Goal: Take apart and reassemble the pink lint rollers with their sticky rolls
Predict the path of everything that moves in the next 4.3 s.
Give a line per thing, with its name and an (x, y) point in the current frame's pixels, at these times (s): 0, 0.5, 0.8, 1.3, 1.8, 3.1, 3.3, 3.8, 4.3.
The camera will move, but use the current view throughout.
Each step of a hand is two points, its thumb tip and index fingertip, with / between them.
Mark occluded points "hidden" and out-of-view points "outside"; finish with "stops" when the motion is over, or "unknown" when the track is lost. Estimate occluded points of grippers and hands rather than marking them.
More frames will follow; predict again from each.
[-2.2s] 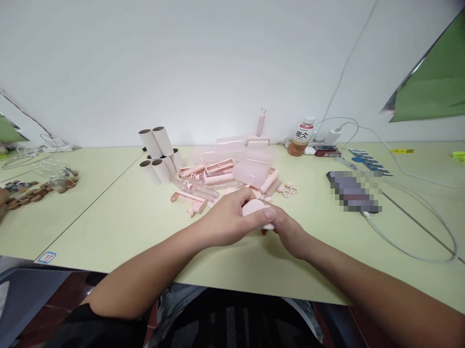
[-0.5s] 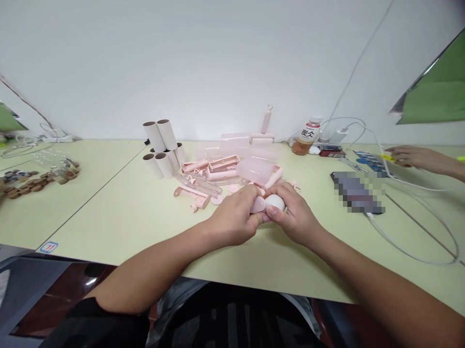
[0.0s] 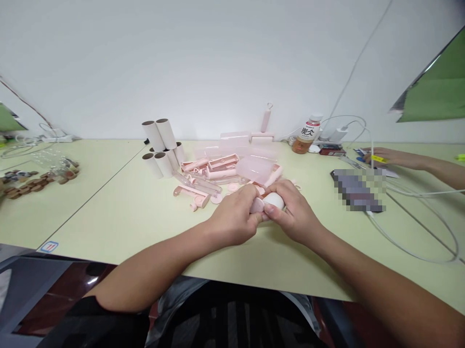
pink roller head with white sticky roll: (267, 203) (263, 193) (277, 179) (295, 171) (277, 186) (253, 232) stops
clear pink roller handle: (209, 187) (209, 187) (209, 187) (209, 187) (212, 188) (248, 199) (248, 200) (249, 204) (252, 204)
pink hanging loop cap: hidden hidden hidden hidden hidden (259, 212) (262, 206) (266, 203) (267, 205)
left hand: (266, 213)/(257, 204) (266, 204)/(263, 182) (238, 174)/(238, 162) (243, 200)/(247, 192) (217, 190)/(216, 190) (252, 204)/(254, 194) (252, 207)/(254, 196) (255, 210)/(246, 207) (258, 212)/(248, 205)
right hand: (263, 206)/(263, 198) (268, 195)/(262, 192) (272, 188)/(278, 183) (281, 183)/(285, 173) (272, 194)/(270, 183) (263, 217)/(259, 215) (266, 213)/(266, 211) (265, 207)/(262, 203) (264, 209)/(262, 204)

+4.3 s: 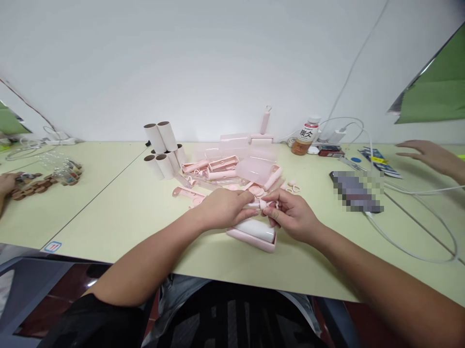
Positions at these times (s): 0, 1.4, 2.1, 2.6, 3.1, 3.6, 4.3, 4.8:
pink roller head with white sticky roll: (254, 234) (230, 177) (229, 177) (229, 177) (230, 178) (231, 177) (259, 186) (272, 171)
clear pink roller handle: (251, 204) (271, 182) (265, 183) (265, 185) (265, 186) (265, 189) (270, 202) (283, 188)
pink hanging loop cap: (267, 206) (304, 189) (296, 191) (297, 194) (297, 196) (296, 198) hidden hidden
translucent pink roller cover: (254, 170) (254, 170) (254, 170) (254, 170) (254, 170) (254, 170) (254, 170) (243, 165)
left hand: (257, 213)/(248, 206) (231, 162)/(234, 176) (234, 165)/(234, 174) (233, 165)/(232, 173) (235, 167)/(231, 174) (239, 170)/(234, 173) (257, 176)/(257, 177) unknown
right hand: (263, 210)/(262, 204) (288, 195)/(290, 185) (285, 196)/(283, 189) (284, 197)/(282, 191) (284, 199)/(280, 192) (282, 199)/(275, 191) (268, 212)/(268, 212) (272, 197)/(281, 200)

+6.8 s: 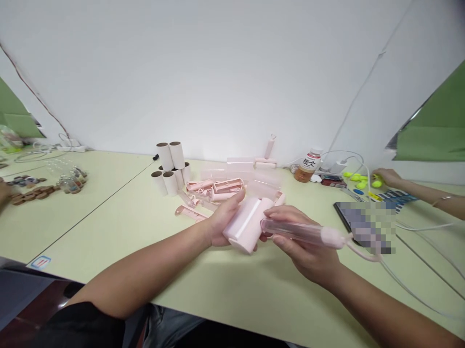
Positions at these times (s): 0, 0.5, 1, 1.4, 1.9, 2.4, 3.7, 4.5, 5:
pink roller head with white sticky roll: (248, 225) (269, 152) (267, 162) (265, 162) (267, 166) stops
clear pink roller handle: (292, 231) (301, 136) (271, 148) stops
pink hanging loop cap: (347, 243) (322, 119) (274, 138) stops
translucent pink roller cover: (240, 220) (266, 149) (266, 159) (266, 166) (266, 174) stops
translucent pink roller cover: (263, 190) (263, 190) (263, 190) (263, 190) (262, 192) (268, 184) (240, 236) stops
white sticky roll: (177, 156) (177, 156) (177, 156) (177, 156) (177, 156) (177, 156) (178, 155) (258, 231) (273, 248)
round pink end cap: hidden hidden hidden hidden hidden hidden (267, 230) (278, 213) (284, 230)
left hand: (245, 189)/(271, 210) (228, 189)/(236, 195) (239, 217)/(237, 217) (237, 215)/(235, 215) (239, 218)/(237, 219) (239, 225)/(238, 226) (181, 151)/(173, 142) (267, 223)/(255, 194) (290, 273)/(283, 236)
right hand: (273, 233)/(267, 218) (286, 142)/(289, 144) (266, 157)/(269, 158) (270, 157)/(273, 159) (266, 187)/(270, 188) (273, 197)/(272, 185) (274, 230)/(269, 230) (281, 216)/(285, 222) (277, 233)/(269, 221)

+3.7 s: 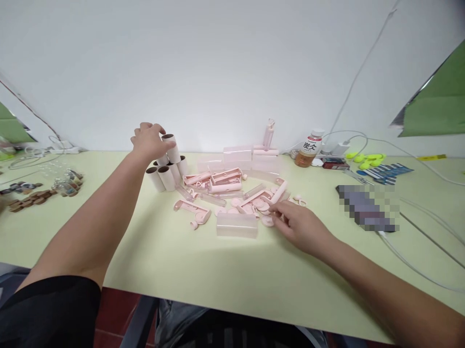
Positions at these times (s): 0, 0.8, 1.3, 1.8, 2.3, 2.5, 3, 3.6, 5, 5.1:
white sticky roll: (171, 149) (257, 222) (274, 237) (275, 237) (273, 234) (273, 233) (244, 206) (237, 199) (253, 204) (254, 204)
round pink end cap: (267, 218) (278, 202) (284, 218) (284, 228) (285, 230) (284, 228) (238, 183) (222, 180) (229, 199) (229, 199)
round pink end cap: hidden hidden hidden hidden hidden hidden hidden (267, 213) (277, 208) (278, 209)
left hand: (174, 145)/(165, 136) (266, 213)/(252, 183) (292, 260)/(284, 224) (289, 260)/(278, 226) (288, 251)/(281, 224) (287, 249)/(279, 217) (248, 200)/(237, 186) (229, 182)/(218, 184) (244, 197)/(239, 192) (244, 197)/(239, 192)
right hand: (274, 218)/(269, 218) (281, 204)/(285, 210) (277, 222)/(269, 210) (276, 218)/(274, 223) (276, 216)/(259, 208) (289, 208)/(270, 199) (287, 204)/(282, 202) (269, 215)/(263, 210) (277, 204)/(268, 199) (277, 204)/(266, 196)

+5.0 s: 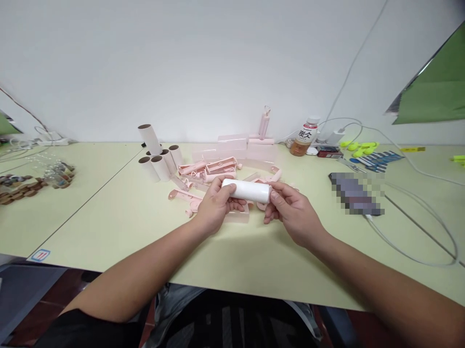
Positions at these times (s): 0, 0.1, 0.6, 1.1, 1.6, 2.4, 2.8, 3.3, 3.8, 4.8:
white sticky roll: (246, 190) (247, 191) (260, 194) (255, 208) (235, 193) (233, 186) (237, 186) (244, 192) (253, 218) (247, 214)
round pink end cap: (223, 187) (223, 186) (235, 200) hidden hidden hidden hidden hidden hidden hidden
round pink end cap: (270, 194) (271, 195) (285, 188) (263, 192) (237, 169) (225, 164) (230, 162) (247, 167) (273, 209) (263, 208)
pink roller housing: (275, 177) (275, 177) (273, 181) (271, 183) (272, 181) (242, 184) (250, 189) (265, 196) (271, 224) (261, 210)
left hand: (237, 184)/(233, 180) (238, 185)/(233, 180) (255, 199)/(248, 193) (266, 225)/(259, 186) (246, 197)/(233, 171) (240, 181)/(224, 167) (243, 182)/(228, 164) (266, 215)/(236, 164) (246, 237)/(275, 201) (236, 227)/(263, 201)
right hand: (269, 191)/(262, 186) (270, 190)/(260, 184) (271, 197)/(274, 171) (273, 188)/(267, 173) (264, 191)/(267, 196) (252, 212)/(247, 214) (249, 220)/(263, 176) (254, 225)/(282, 164) (281, 209)/(272, 220) (262, 216)/(264, 205)

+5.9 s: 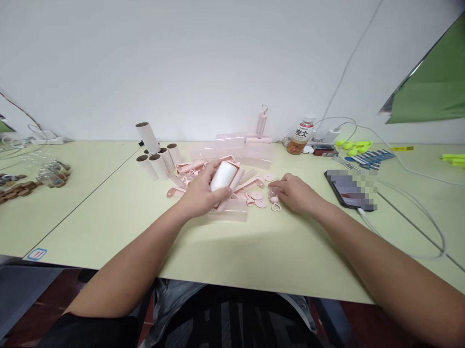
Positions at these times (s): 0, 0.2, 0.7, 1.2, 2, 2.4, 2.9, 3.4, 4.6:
white sticky roll: (223, 178) (230, 184) (226, 179) (222, 182) (242, 184) (237, 181) (239, 184) (226, 189) (228, 191)
pink roller housing: (233, 181) (242, 186) (237, 185) (231, 179) (254, 184) (250, 182) (252, 186) (238, 190) (238, 197)
clear pink roller handle: (275, 189) (274, 189) (281, 176) (277, 184) (300, 190) (293, 197) (288, 203) (298, 184) (258, 206)
pink hanging loop cap: (275, 203) (275, 203) (275, 203) (273, 194) (260, 204) (255, 205) (253, 207) hidden hidden
left hand: (231, 189)/(227, 162) (235, 196)/(234, 170) (232, 190)/(232, 168) (228, 178)/(226, 159) (255, 207)/(253, 207) (254, 208)/(248, 206) (248, 208)/(245, 211) (245, 197)/(243, 173) (238, 201)/(241, 164)
right hand: (281, 191)/(269, 186) (277, 191)/(271, 188) (277, 182)/(278, 177) (269, 193)/(280, 197) (298, 183)/(281, 191) (283, 193)/(270, 197) (272, 200)/(262, 200) (270, 197)/(274, 197) (259, 215)/(246, 196)

